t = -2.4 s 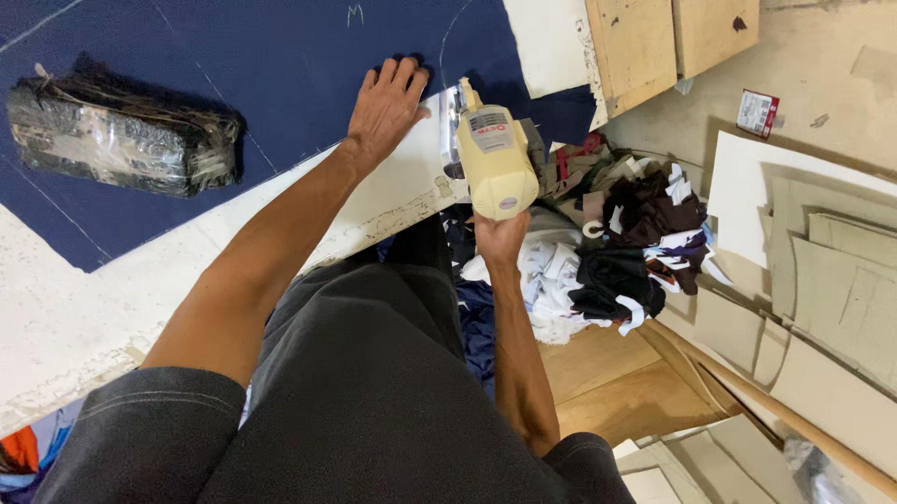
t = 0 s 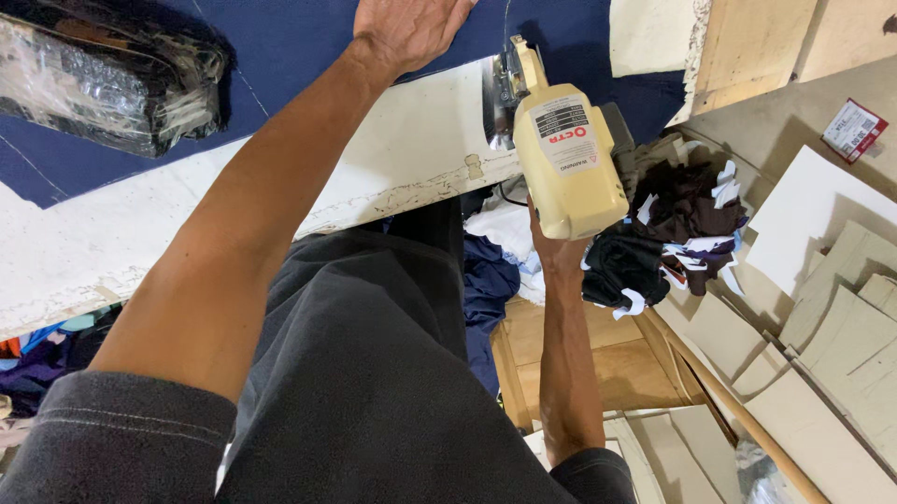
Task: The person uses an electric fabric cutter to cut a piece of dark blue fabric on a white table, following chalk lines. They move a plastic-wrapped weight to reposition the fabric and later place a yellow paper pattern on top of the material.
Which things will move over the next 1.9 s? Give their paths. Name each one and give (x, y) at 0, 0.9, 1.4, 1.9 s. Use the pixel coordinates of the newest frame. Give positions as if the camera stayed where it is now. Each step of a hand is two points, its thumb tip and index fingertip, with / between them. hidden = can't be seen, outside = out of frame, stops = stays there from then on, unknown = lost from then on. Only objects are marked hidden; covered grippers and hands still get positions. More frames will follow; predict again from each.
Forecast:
left hand: (459, 8)/outside outside stops

